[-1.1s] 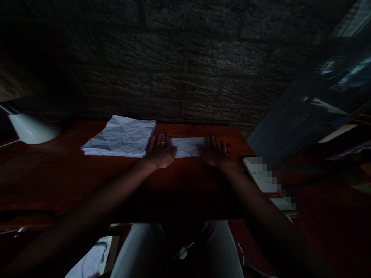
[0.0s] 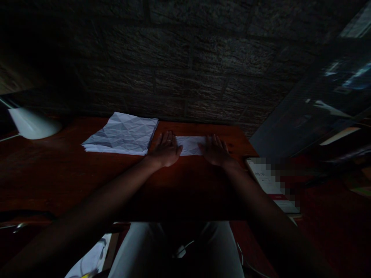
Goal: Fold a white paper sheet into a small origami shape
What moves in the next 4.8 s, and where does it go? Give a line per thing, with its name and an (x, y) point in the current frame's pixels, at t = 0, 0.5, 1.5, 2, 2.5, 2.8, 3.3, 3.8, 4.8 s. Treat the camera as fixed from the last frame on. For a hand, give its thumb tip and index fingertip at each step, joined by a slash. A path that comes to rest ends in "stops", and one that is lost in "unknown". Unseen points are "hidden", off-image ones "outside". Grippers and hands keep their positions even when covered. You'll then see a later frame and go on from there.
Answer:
left hand: (181, 146)/(174, 136) (188, 150)/(188, 141) (180, 143)/(169, 134) (188, 147)/(185, 136) (186, 144)/(176, 131) (192, 147)/(190, 135) (178, 143)/(175, 135) (173, 130)/(178, 120) (170, 128)/(175, 124)
right hand: (198, 143)/(207, 136) (194, 144)/(194, 135) (205, 142)/(216, 136) (202, 135)/(195, 133) (209, 131)/(204, 127) (208, 131)/(201, 128) (213, 131)/(206, 131) (216, 131)/(205, 131) (219, 126)/(210, 125)

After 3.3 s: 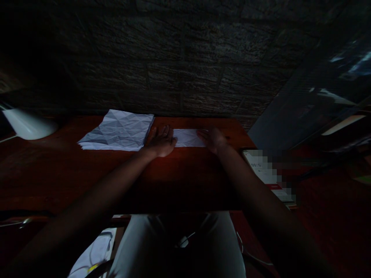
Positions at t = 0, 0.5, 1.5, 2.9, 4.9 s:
left hand: (175, 138)/(172, 130) (169, 125)/(174, 114) (166, 122)/(170, 119) (165, 117)/(172, 115) (165, 114)/(176, 112)
right hand: (209, 125)/(203, 124) (213, 124)/(202, 125) (215, 119)/(207, 118) (197, 117)/(189, 117) unknown

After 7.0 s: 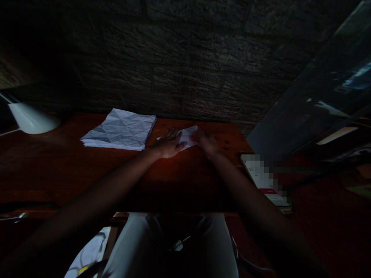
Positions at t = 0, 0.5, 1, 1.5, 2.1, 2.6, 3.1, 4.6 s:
left hand: (186, 144)/(182, 133) (187, 147)/(187, 136) (186, 144)/(190, 136) (183, 138)/(183, 131) (182, 141)/(178, 129) (185, 143)/(185, 132) (181, 142)/(179, 132) (186, 143)/(186, 133)
right hand: (197, 129)/(193, 132) (196, 126)/(191, 129) (197, 129)/(193, 130) (191, 133)/(190, 128) (189, 137)/(194, 130) (187, 137)/(194, 130) (186, 138)/(194, 130) (197, 136)/(197, 131)

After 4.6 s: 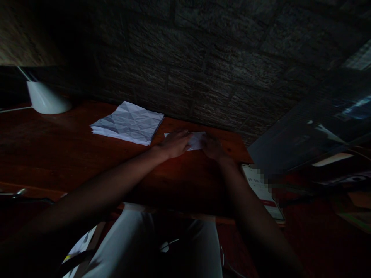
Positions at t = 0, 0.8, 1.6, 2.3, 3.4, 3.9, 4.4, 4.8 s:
folded white paper sheet: (189, 141) (191, 139) (194, 138) (193, 139) (192, 142) (192, 142) (193, 149) (195, 143)
left hand: (191, 145)/(192, 136) (192, 148)/(184, 135) (199, 153)/(184, 137) (195, 146)/(190, 136) (195, 147)/(194, 137) (189, 142)/(184, 133) (192, 153)/(194, 142) (194, 158)/(202, 138)
right hand: (201, 140)/(202, 135) (204, 141)/(210, 135) (201, 140)/(210, 137) (196, 140)/(199, 134) (195, 140)/(193, 134) (201, 138)/(202, 138) (200, 143)/(204, 147) (205, 135)/(202, 132)

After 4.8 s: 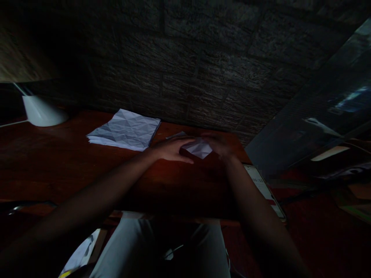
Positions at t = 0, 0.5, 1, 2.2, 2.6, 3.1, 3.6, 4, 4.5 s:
folded white paper sheet: (192, 145) (190, 126) (191, 132) (191, 142) (191, 142) (191, 130) stops
left hand: (192, 161)/(199, 140) (187, 127)/(187, 126) (188, 129)/(187, 127) (180, 133)/(182, 129) (182, 133)/(183, 128) (187, 128)/(185, 128) stops
right hand: (201, 137)/(198, 134) (208, 121)/(201, 126) (199, 128)/(199, 129) (200, 133)/(198, 131) (200, 133)/(198, 130) (197, 129)/(196, 131) stops

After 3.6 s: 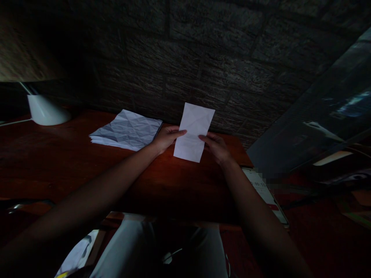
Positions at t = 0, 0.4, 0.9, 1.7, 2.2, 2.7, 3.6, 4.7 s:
folded white paper sheet: (193, 133) (194, 134) (193, 133) (193, 142) (194, 141) (191, 142) (195, 139) (189, 139)
left hand: (189, 131)/(187, 130) (189, 132)/(186, 130) (189, 131)/(187, 130) (182, 132)/(183, 133) (184, 132)/(186, 124) (190, 131)/(189, 136) (195, 129)/(194, 130) (195, 135)/(192, 119)
right hand: (198, 136)/(198, 133) (198, 136)/(199, 133) (199, 134)/(198, 134) (207, 133)/(206, 131) (198, 135)/(199, 131) (198, 131)/(195, 137) (205, 125)/(198, 136) (195, 132)/(192, 139)

